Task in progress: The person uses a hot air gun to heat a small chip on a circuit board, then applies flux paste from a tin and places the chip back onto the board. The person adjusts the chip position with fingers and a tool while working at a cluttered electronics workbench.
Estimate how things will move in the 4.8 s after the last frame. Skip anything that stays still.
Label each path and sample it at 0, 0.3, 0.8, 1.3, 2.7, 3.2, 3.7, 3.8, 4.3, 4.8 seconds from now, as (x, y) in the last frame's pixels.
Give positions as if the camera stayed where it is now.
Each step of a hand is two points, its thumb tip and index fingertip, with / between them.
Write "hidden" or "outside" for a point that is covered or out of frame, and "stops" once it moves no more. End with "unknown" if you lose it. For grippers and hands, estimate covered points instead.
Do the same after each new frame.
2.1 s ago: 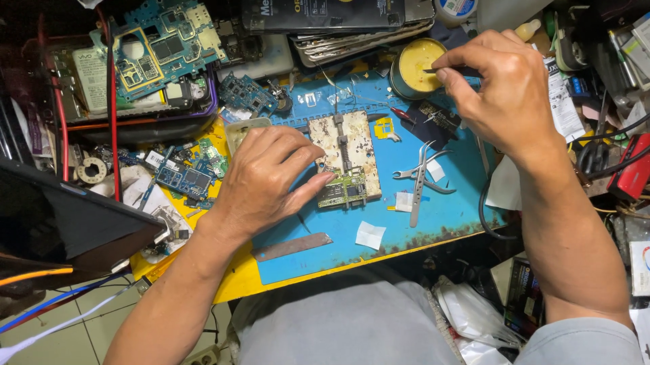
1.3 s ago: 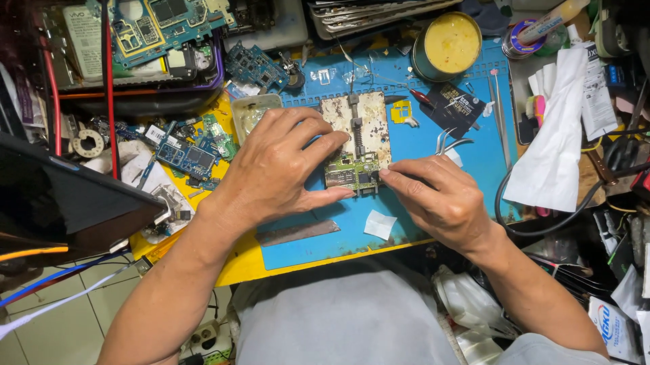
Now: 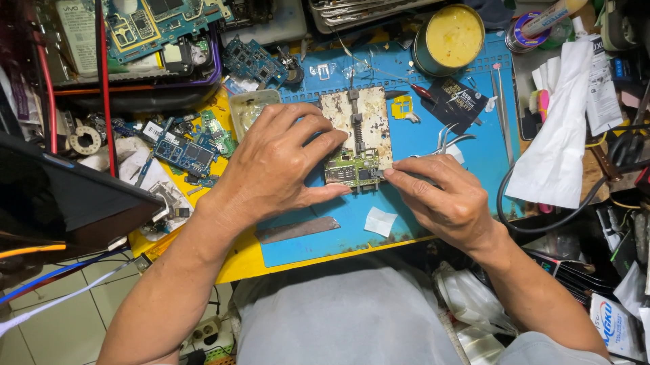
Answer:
small black chip: hidden hidden hidden (298, 185) (286, 187) stops
flat black pointed blade tool: (393, 173) (392, 173) (401, 172) (470, 40) hidden hidden hidden hidden hidden hidden
left hand: (353, 189)/(339, 136) (348, 197)/(339, 138) (353, 195)/(338, 136) (310, 115)/(298, 99) (296, 103)/(293, 97) (297, 104)/(293, 102) stops
right hand: (400, 182)/(389, 173) (396, 184)/(386, 173) (410, 178)/(399, 168) (466, 38)/(470, 30) (313, 184)/(294, 186) (314, 188)/(296, 187) (313, 184)/(294, 185) (311, 185)/(293, 186) (315, 176)/(296, 184) (311, 179)/(291, 188)

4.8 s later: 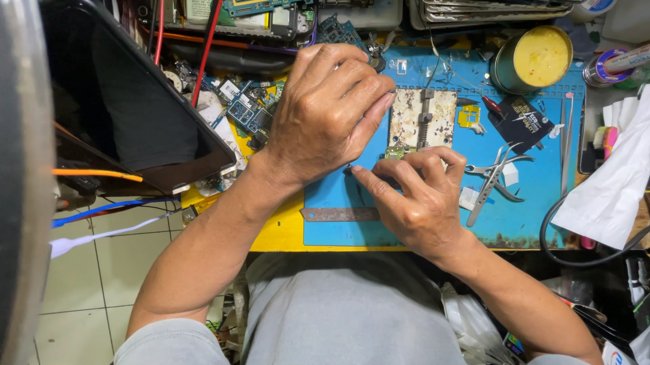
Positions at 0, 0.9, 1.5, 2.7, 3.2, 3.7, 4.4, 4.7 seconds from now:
flat black pointed blade tool: hidden hidden hidden (574, 59) (546, 62) (506, 103) (449, 163) (452, 166)
right hand: (374, 166)/(353, 171) (368, 172)/(353, 173) (368, 174)/(350, 177) (577, 62)/(572, 55) (548, 53)/(550, 55) (493, 127)/(491, 116) (455, 171)/(446, 160) (446, 171)/(440, 161)

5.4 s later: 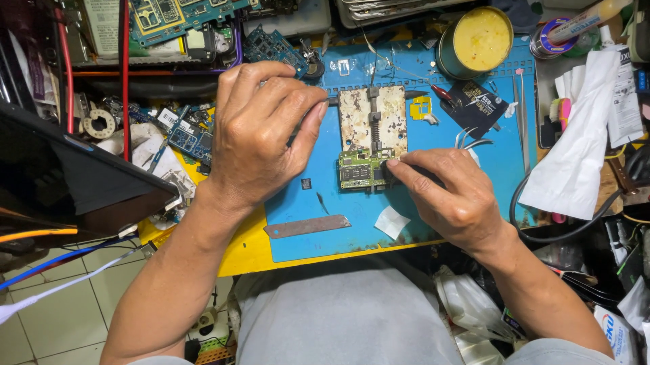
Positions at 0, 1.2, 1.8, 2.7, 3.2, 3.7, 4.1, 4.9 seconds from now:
flat black pointed blade tool: (406, 165) (509, 41) (492, 57) (408, 168) (414, 174) (413, 176) (416, 174) hidden
right hand: (406, 170)/(393, 164) (509, 43)/(509, 32) (494, 56)/(494, 52) (410, 172)/(395, 167) (408, 180)/(397, 172) (409, 182)/(398, 173) (410, 180)/(400, 171) (467, 98)/(467, 85)

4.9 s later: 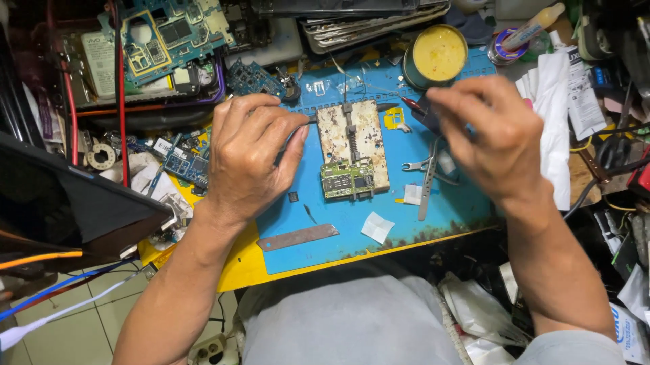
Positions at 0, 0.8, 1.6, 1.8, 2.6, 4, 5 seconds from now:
flat black pointed blade tool: hidden (452, 95) (393, 180) (393, 182) (396, 183) (424, 170) (463, 168)
left hand: (306, 125)/(303, 123) (305, 126)/(301, 124) (307, 124)/(306, 123) (307, 124)/(305, 123) (308, 125)/(304, 126) (315, 137)/(317, 135) (335, 141)/(338, 135)
right hand: (433, 107)/(431, 95) (444, 98)/(439, 91) (390, 188)/(378, 179) (390, 191)/(379, 181) (391, 193)/(380, 184) (427, 180)/(427, 159) outside

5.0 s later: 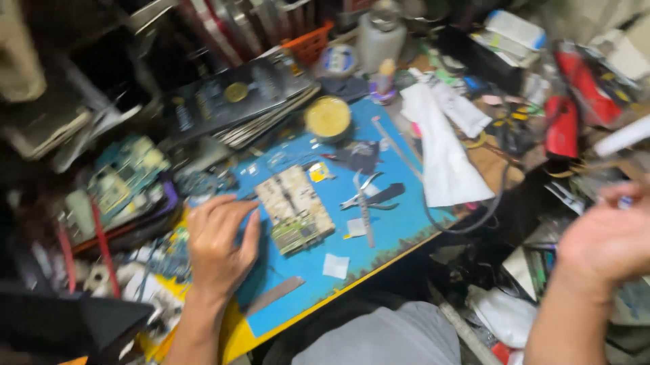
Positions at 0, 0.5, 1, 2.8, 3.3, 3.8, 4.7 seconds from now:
small black chip: (245, 267) (245, 267) (245, 267) (245, 267) (245, 267) (262, 255) (296, 232)
left hand: (255, 212)/(258, 206) (244, 205)/(241, 201) (249, 211)/(249, 207) (237, 255)/(238, 246) (245, 275)/(242, 251) (254, 266)/(251, 250) (287, 239)/(286, 228)

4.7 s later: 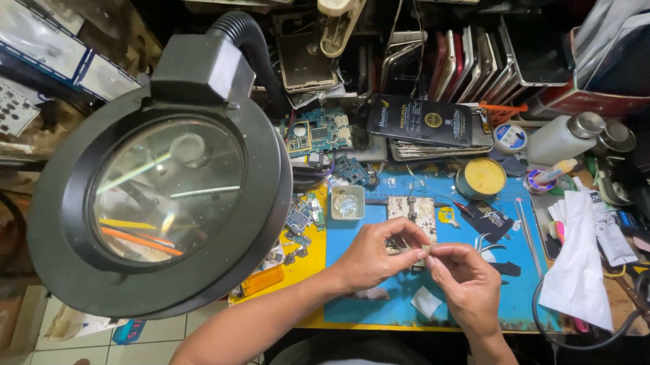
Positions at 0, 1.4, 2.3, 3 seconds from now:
small black chip: (427, 253) (425, 246) (416, 241) (417, 246)
left hand: (427, 253)/(429, 245) (419, 244)/(424, 241) stops
right hand: (429, 262)/(433, 249) (432, 246)/(442, 250) (444, 255)/(449, 246) (434, 255)/(434, 249)

